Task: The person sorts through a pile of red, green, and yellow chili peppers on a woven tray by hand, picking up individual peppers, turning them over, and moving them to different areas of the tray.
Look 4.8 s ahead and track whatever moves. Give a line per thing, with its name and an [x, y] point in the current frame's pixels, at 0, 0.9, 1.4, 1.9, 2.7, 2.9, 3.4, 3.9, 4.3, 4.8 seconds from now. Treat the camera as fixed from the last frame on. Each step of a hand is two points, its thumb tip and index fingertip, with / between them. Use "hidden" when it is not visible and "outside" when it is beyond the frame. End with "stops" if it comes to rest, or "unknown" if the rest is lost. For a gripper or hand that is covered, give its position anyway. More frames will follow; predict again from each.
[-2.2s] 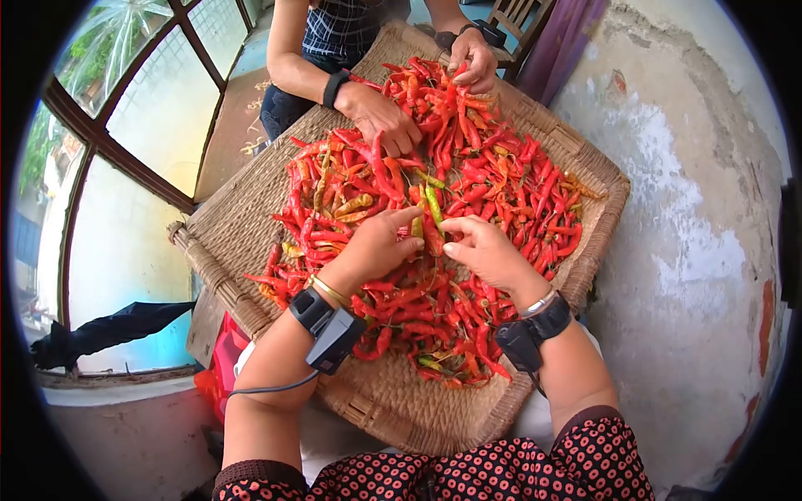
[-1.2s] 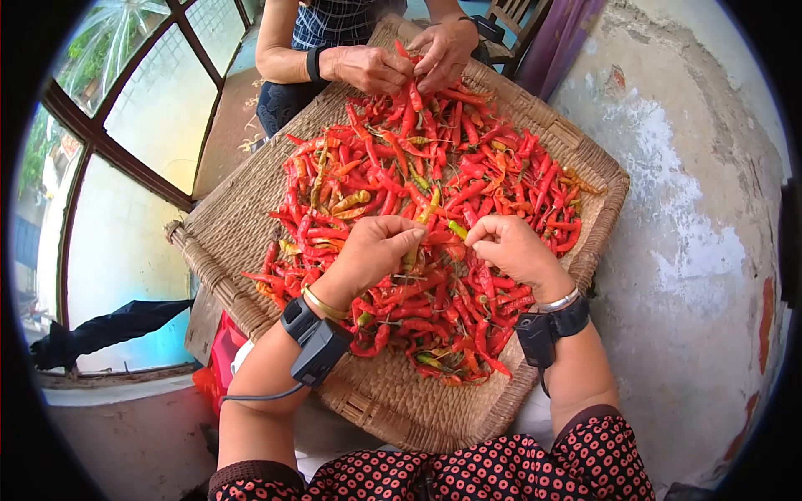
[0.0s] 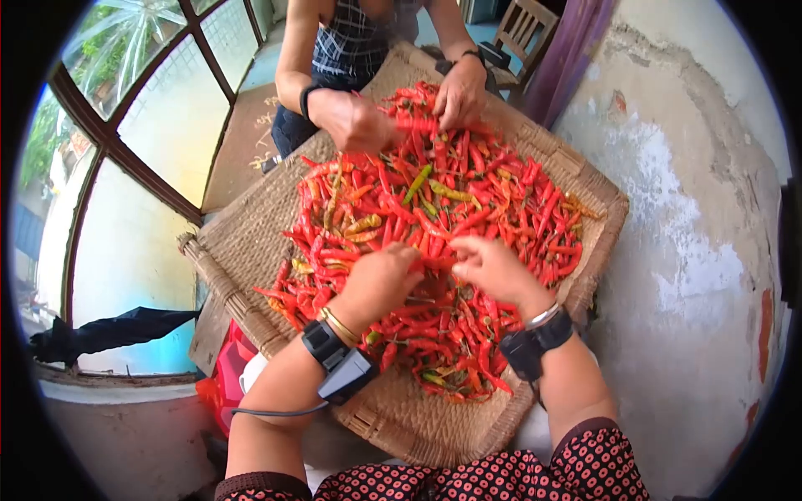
curved red chili pepper: [436, 262] [422, 175] hidden hidden hidden hidden hidden hidden hidden hidden
slender red chili pepper: hidden hidden hidden hidden [454, 275] [456, 223] hidden hidden hidden hidden
red chili pepper: hidden hidden hidden hidden hidden hidden hidden hidden [426, 300] [454, 193]
left hand: [417, 276]/[414, 258] [388, 198]/[395, 190] [406, 287]/[405, 273] [407, 308]/[401, 296] [407, 265]/[403, 276] [413, 268]/[407, 280] [418, 266]/[417, 270] [412, 248]/[410, 230] [417, 277]/[416, 272] [402, 260]/[399, 242]
right hand: [455, 272]/[451, 247] [475, 237]/[486, 209] [433, 303]/[432, 280] [444, 326]/[448, 314] [472, 275]/[466, 276] [479, 235]/[471, 210] [429, 301]/[417, 294] [430, 336]/[431, 318] [448, 305]/[447, 300] [488, 230]/[482, 210]

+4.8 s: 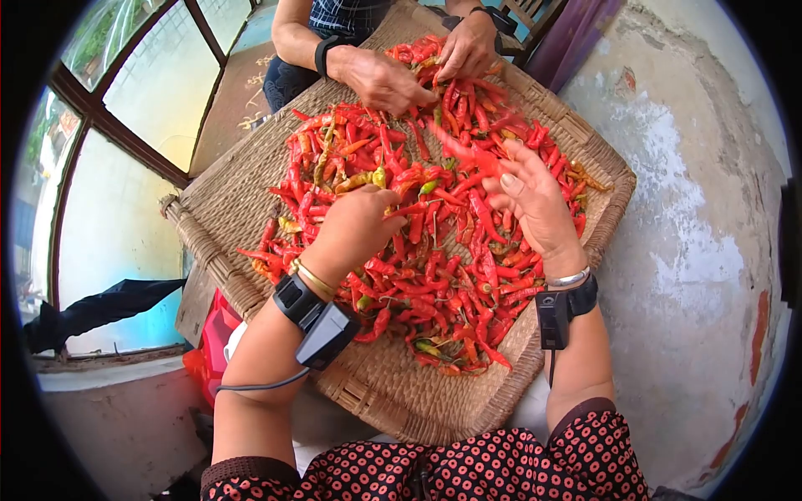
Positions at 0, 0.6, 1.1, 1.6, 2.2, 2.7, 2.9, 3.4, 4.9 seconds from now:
red chili pepper: hidden [438, 238] [476, 197] hidden hidden hidden hidden hidden hidden
red chili pepper: hidden hidden hidden [437, 233] [491, 198] hidden hidden hidden hidden
red chili pepper: hidden hidden hidden hidden hidden [426, 214] [430, 229] [472, 172] hidden
left hand: [399, 219]/[396, 199] [424, 241]/[427, 234] [407, 219]/[409, 193] [428, 227]/[431, 220] [393, 215]/[389, 200] [418, 231]/[415, 221] [431, 244]/[430, 230] [397, 198]/[401, 170] [405, 216]/[409, 204]
right hand: [495, 189]/[488, 168] [448, 224]/[440, 210] [497, 189]/[492, 187] [459, 225]/[451, 192] [476, 208]/[474, 204] [442, 233]/[437, 208] [432, 240]/[435, 239] [495, 172]/[502, 145] [453, 221]/[449, 200]

